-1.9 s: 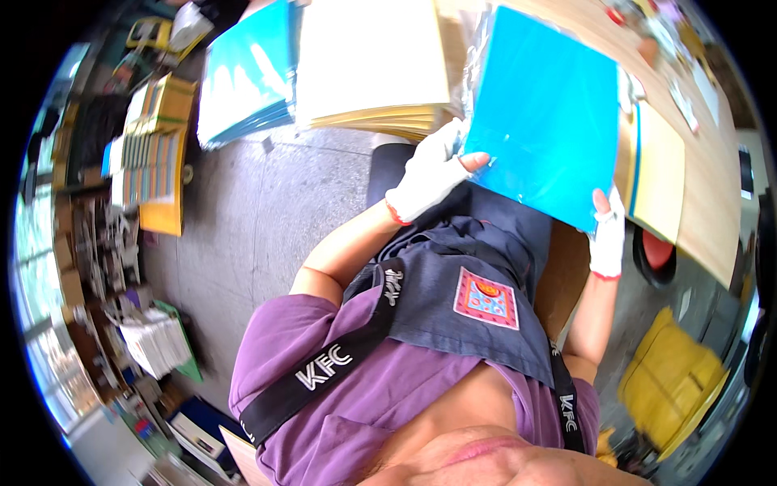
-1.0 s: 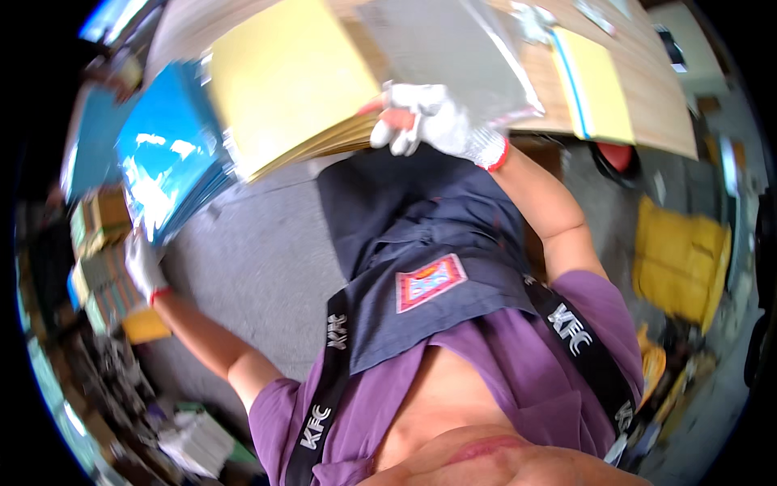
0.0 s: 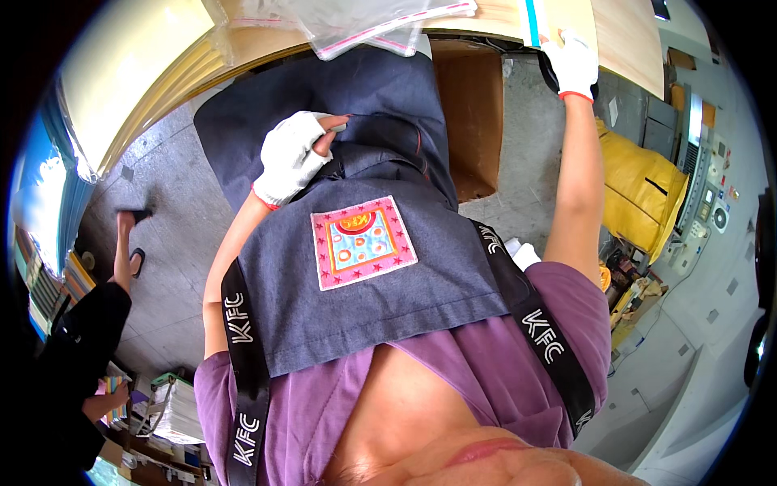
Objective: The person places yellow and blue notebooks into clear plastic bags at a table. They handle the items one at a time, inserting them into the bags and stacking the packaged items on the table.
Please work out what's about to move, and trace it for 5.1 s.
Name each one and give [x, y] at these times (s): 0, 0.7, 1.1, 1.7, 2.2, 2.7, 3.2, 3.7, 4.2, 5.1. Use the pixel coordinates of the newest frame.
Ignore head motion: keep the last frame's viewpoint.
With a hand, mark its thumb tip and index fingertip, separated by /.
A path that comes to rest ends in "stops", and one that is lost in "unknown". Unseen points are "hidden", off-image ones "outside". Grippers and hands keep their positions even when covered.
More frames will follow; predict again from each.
yellow notebook: [565, 18] outside [554, 0] outside outside [564, 9] [615, 12] [631, 40] [628, 40] [636, 35]
left hand: [330, 132]/[341, 120] [332, 136]/[342, 122] [336, 135]/[346, 121] [335, 133]/[345, 119] [340, 134]/[350, 120] [430, 104]/[440, 91] [561, 22]/[571, 4] [571, 6]/outside [575, 5]/outside [544, 23]/[568, 17]
right hand: [542, 36]/[562, 32] [558, 39]/[569, 39] [548, 39]/[566, 32] [560, 39]/[574, 43] [560, 37]/[573, 43] [556, 38]/[567, 41] [554, 36]/[563, 36] [581, 65]/[582, 63] [555, 47]/[551, 35] [564, 45]/[579, 27]

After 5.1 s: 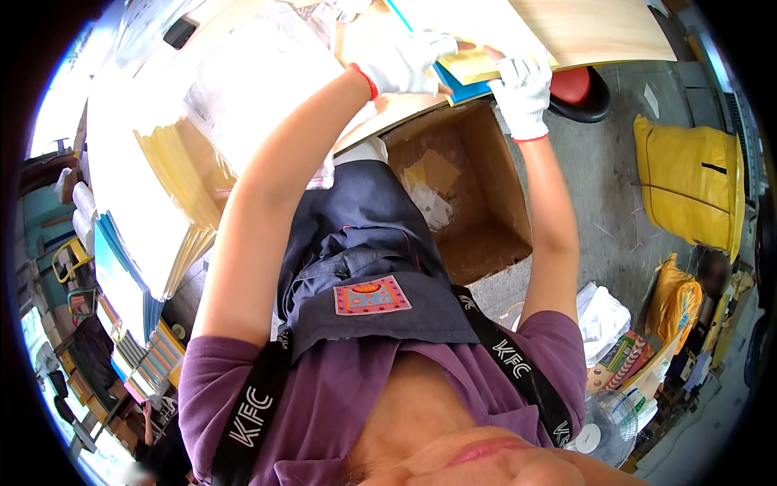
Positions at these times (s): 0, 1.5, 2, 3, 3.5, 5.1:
yellow notebook: [480, 27] [356, 189] [354, 136] [307, 152] [287, 102] [290, 134]
clear plastic bag: [261, 85] [252, 94] [230, 100] [279, 130] [289, 120] [295, 158]
left hand: [449, 73]/[467, 48] [240, 152]/[241, 140] [241, 158]/[241, 137] [328, 217]/[328, 211] [326, 219]/[335, 215] [265, 225]/[270, 207]
right hand: [497, 78]/[491, 49] [443, 175]/[421, 158] [414, 160]/[400, 156] [352, 208]/[349, 218] [322, 195]/[320, 174] [450, 153]/[451, 128]

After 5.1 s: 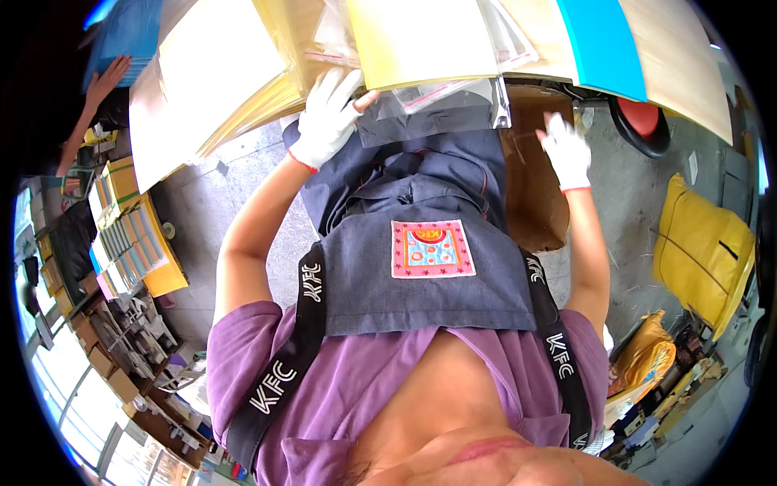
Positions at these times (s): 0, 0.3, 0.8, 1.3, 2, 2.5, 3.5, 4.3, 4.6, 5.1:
yellow notebook: [422, 34] [424, 28] [426, 61] [423, 51] [208, 64] [218, 78] stops
clear plastic bag: [426, 55] [426, 43] [426, 61] [423, 51] [206, 65] [218, 78] stops
blue notebook: [603, 43] [603, 43] [603, 43] [603, 43] [603, 43] [592, 18] [602, 24] [604, 39] [607, 52] [607, 46]
left hand: [356, 109]/[378, 89] [361, 120]/[380, 106] [353, 107]/[361, 119] [354, 97]/[364, 104] [172, 129]/[169, 126] [252, 153]/[243, 143] [440, 107]/[443, 80] [494, 160]/[501, 147] [504, 168]/[508, 157] [491, 165]/[496, 153]
right hand: [554, 123]/[566, 103] [493, 104]/[480, 87] [501, 102]/[499, 109] [505, 83]/[497, 103] [282, 41]/[298, 29] [579, 57]/[587, 47] [602, 82]/[609, 76] [593, 80]/[606, 71] [586, 79]/[603, 69] [587, 80]/[606, 69]

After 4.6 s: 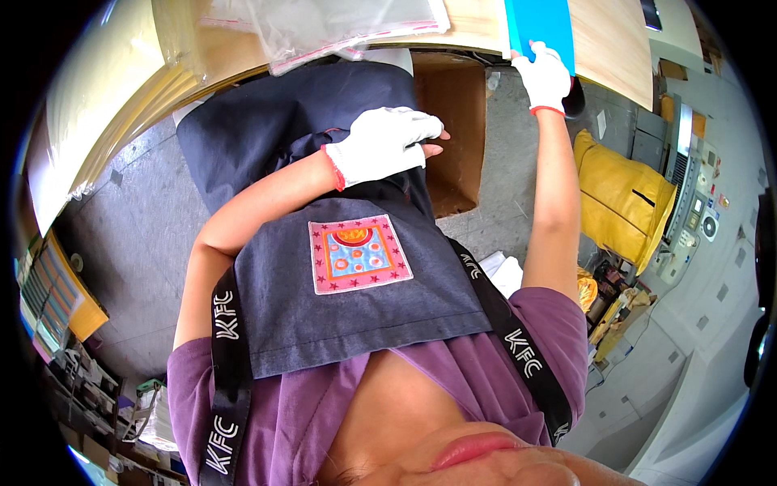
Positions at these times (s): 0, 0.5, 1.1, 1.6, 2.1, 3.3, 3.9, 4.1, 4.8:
blue notebook: [540, 27] [540, 21] [537, 3] [544, 3] [539, 2] [389, 117] [391, 49] [387, 44] [373, 26]
clear plastic bag: [346, 24] [346, 24] [346, 24] [346, 24] [346, 24] outside outside outside outside
left hand: [437, 148]/[438, 136] [422, 146]/[426, 131] [411, 142]/[418, 126] [523, 33]/[522, 50] [530, 24]/[527, 34] [260, 21]/[273, 1] [248, 8]/outside [246, 10]/outside [287, 42]/[293, 47]
right hand: [514, 51]/[533, 42] [515, 52]/[537, 42] [531, 58]/[541, 49] [529, 49]/[540, 42] [547, 73]/[541, 55] [492, 135]/[464, 115] [458, 104]/[445, 92] [454, 99]/[439, 85] [442, 76]/[429, 71]

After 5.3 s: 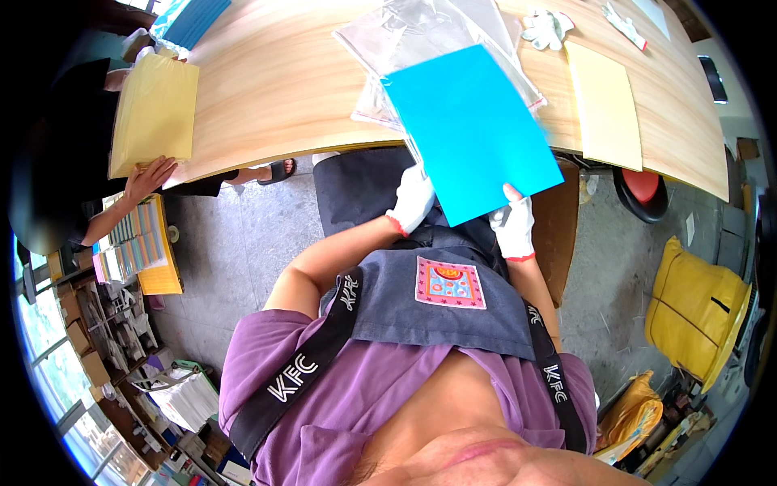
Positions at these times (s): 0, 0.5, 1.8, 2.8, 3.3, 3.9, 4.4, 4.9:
blue notebook: [471, 130] [459, 104] [455, 104] [451, 122] [450, 119] [370, 79] [257, 81] [248, 81]
clear plastic bag: [455, 97] [461, 111] [456, 124] [451, 122] [449, 121] [368, 82] [257, 81] [248, 81]
yellow notebook: [606, 106] [606, 106] [606, 106] [606, 106] [606, 106] [607, 107] [604, 103] [623, 108]
clear plastic bag: hidden hidden hidden hidden hidden [470, 81] [470, 81] [447, 72]
left hand: [438, 164]/[446, 166] [427, 193]/[432, 198] [386, 185]/[387, 190] [379, 160]/[386, 170] [371, 171]/[394, 167] [338, 110]/[340, 100] [235, 120]/[241, 114] [425, 117]/[423, 101]
right hand: [505, 177]/[505, 166] [466, 163]/[461, 161] [595, 213]/[594, 212] [507, 164]/[508, 174] [509, 149]/[506, 171] [619, 156]/[612, 157] [633, 147]/[626, 144] [652, 157]/[648, 149]

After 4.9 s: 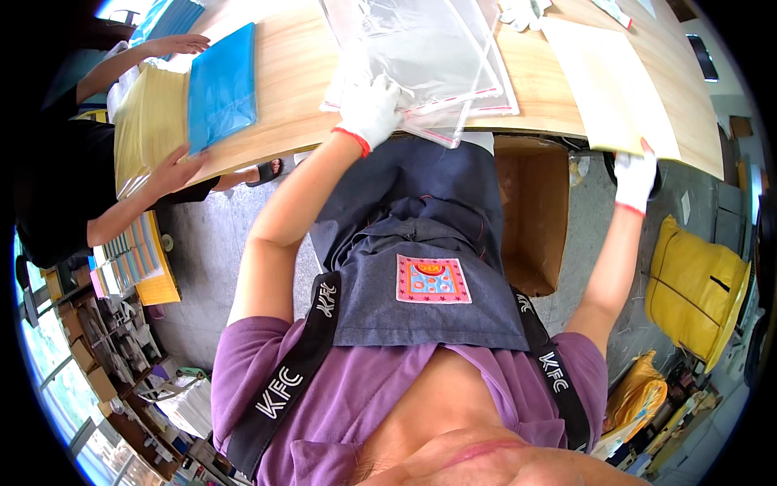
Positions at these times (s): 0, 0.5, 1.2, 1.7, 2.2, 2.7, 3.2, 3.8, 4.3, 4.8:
yellow notebook: [611, 87] [462, 173] [454, 117] [434, 114] [416, 75] [410, 89] [407, 90] [414, 87] [414, 94] [413, 95]
clear plastic bag: [413, 61] [411, 55] [396, 66] [418, 91] [418, 94] [395, 120] [395, 118] [418, 118] [414, 114] [403, 107]
left hand: [403, 108]/[400, 93] [362, 98]/[374, 80] [384, 102]/[368, 81] [419, 173]/[421, 164] [411, 172]/[418, 175] [368, 168]/[372, 175] [358, 173]/[364, 179] [358, 166]/[385, 152] [348, 151]/[356, 150] [352, 129]/[349, 130]
right hand: [643, 137]/[639, 129] [548, 187]/[529, 170] [516, 160]/[499, 153] [470, 173]/[463, 171] [443, 140]/[438, 127] [391, 172]/[387, 166] [506, 143]/[495, 148] [495, 140]/[480, 119] [478, 136]/[482, 136] [481, 113]/[487, 114]

